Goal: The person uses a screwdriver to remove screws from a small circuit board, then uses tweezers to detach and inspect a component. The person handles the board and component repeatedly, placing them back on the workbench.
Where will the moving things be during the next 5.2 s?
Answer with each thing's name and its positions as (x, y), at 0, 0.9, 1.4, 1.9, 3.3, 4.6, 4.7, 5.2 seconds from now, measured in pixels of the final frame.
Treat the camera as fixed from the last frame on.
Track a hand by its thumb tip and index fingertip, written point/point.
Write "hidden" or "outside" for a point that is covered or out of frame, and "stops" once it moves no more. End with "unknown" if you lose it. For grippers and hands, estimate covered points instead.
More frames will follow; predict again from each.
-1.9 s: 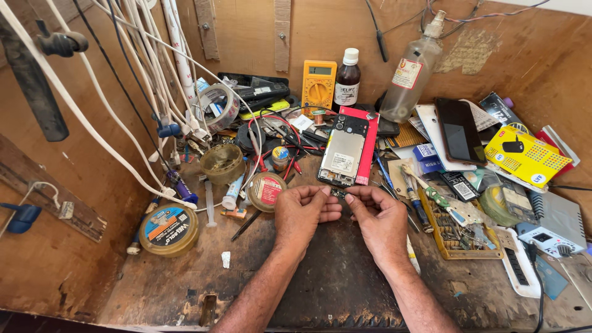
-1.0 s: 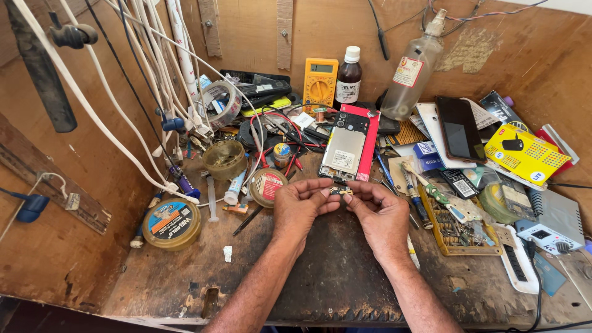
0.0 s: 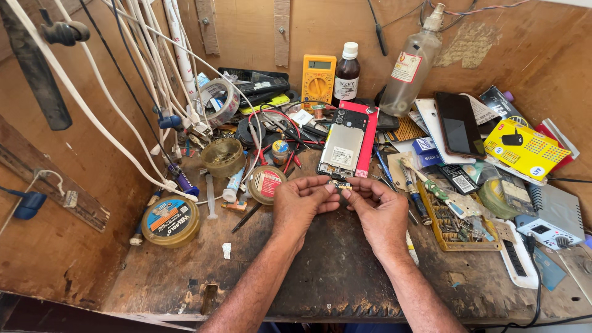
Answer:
small circuit board: (340, 186) (342, 184) (340, 185) (338, 186) (331, 197) (337, 205) stops
left hand: (330, 186)/(328, 179) (331, 193)/(320, 176) (330, 190)/(316, 175) (332, 190)/(315, 175) (314, 188)/(313, 184) (329, 207)/(320, 188) (332, 209)/(321, 187) (349, 208)/(331, 171)
right hand: (347, 192)/(348, 180) (349, 190)/(351, 178) (348, 191)/(349, 179) (348, 191)/(349, 180) (336, 205)/(339, 193) (361, 196)/(363, 182) (366, 195)/(368, 183) (369, 199)/(372, 184)

